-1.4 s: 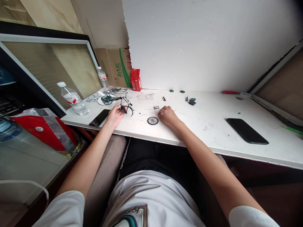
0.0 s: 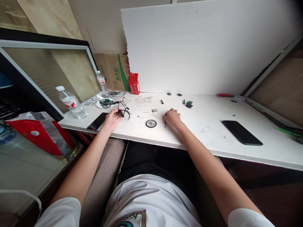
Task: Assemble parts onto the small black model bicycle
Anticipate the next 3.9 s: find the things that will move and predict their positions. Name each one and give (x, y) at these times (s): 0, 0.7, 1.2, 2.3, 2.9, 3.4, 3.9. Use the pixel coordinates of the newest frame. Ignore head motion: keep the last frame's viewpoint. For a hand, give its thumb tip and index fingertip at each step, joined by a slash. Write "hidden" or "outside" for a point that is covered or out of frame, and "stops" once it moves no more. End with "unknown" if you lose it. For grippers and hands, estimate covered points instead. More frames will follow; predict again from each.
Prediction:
small black model bicycle: (122, 111) (127, 112) (128, 113) (117, 129) (120, 141) (119, 140) (122, 139)
loose model bicycle wheel: (151, 124) (151, 124) (151, 124) (151, 124) (151, 124) (150, 122) (169, 113)
left hand: (118, 110)/(117, 109) (124, 111)/(124, 110) (124, 112)/(125, 111) (113, 129)/(116, 129) (114, 144)/(117, 141) (114, 143)/(118, 140) (117, 143)/(121, 140)
right hand: (165, 115)/(166, 117) (164, 114)/(165, 115) (163, 115)/(165, 116) (147, 150)/(145, 151) (146, 160)/(143, 160) (147, 125)/(152, 113) (165, 115)/(174, 107)

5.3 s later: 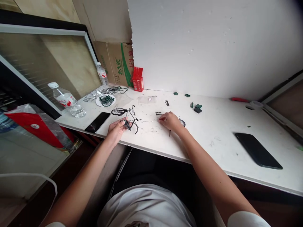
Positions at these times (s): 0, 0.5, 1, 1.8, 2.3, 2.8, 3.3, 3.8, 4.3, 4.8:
small clear plastic bag: (148, 100) (148, 100) (148, 100) (148, 100) (148, 100) (148, 100) (148, 100) (148, 100) (145, 103) (158, 93)
left hand: (125, 121)/(126, 119) (130, 125)/(128, 119) (128, 125)/(127, 117) (126, 124)/(123, 118) stops
right hand: (160, 121)/(159, 121) (160, 119)/(160, 120) (162, 118)/(160, 120) (176, 105)/(174, 107) (165, 125)/(164, 125) (162, 122)/(162, 123) (162, 121)/(160, 122) (145, 105)/(149, 97) (147, 108)/(146, 107) (159, 97)/(161, 100)

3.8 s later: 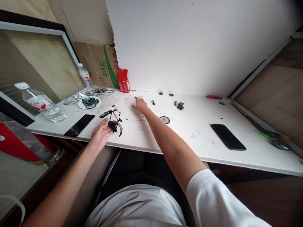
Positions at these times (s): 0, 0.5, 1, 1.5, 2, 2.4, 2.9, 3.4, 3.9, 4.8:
small clear plastic bag: (132, 100) (132, 103) (143, 91) (146, 89) (141, 102) stops
right hand: (132, 104)/(136, 96) (135, 107)/(133, 106) (144, 95)/(147, 98) (148, 91)/(148, 93) (149, 104)/(146, 101) (147, 112)/(144, 112) (151, 111)/(149, 113) (153, 117)/(152, 117) (153, 120)/(152, 121) (153, 114)/(152, 116)

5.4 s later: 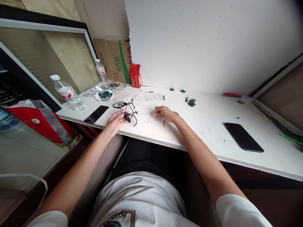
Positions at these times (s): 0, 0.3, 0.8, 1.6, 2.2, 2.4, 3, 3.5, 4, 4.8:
small black model bicycle: (127, 112) (128, 113) (127, 113) (130, 112) (136, 116) (133, 116) (130, 115) (131, 115) (132, 115) (127, 107)
small black screwdriver: (164, 123) (164, 123) (164, 123) (164, 123) (164, 123) (164, 123) (165, 121) (169, 104) (178, 94) (151, 103)
left hand: (124, 115)/(124, 110) (124, 115)/(123, 110) (124, 115)/(123, 110) (127, 113)/(127, 110) (133, 113)/(134, 113) (130, 114)/(130, 111) (135, 120)/(130, 112) (133, 122)/(132, 114) (132, 122)/(133, 119) (122, 106)/(124, 108)
right hand: (155, 115)/(154, 116) (156, 119)/(155, 119) (156, 116)/(155, 118) (154, 111)/(150, 107) (164, 106)/(159, 100) (168, 105)/(163, 98) (168, 121)/(164, 120) (171, 105)/(170, 105) (180, 94)/(179, 95) (154, 100)/(155, 102)

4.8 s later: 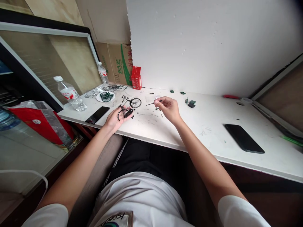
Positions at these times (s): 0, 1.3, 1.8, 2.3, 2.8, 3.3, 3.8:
small black model bicycle: (128, 108) (139, 113) (139, 113) (139, 113) (141, 114) (144, 118) (152, 117)
small black screwdriver: (151, 103) (139, 110) (139, 111) (139, 114) (140, 114) (140, 115) (149, 112)
left hand: (123, 107)/(124, 108) (140, 115)/(143, 112) (140, 115)/(142, 112) (139, 116)/(141, 113) (141, 117)/(142, 114) (145, 117)/(146, 116) (153, 115)/(153, 117)
right hand: (155, 100)/(155, 102) (145, 110)/(144, 109) (145, 111)/(143, 109) (148, 111)/(142, 104) (144, 111)/(142, 110) (146, 111)/(144, 107) (152, 106)/(150, 104)

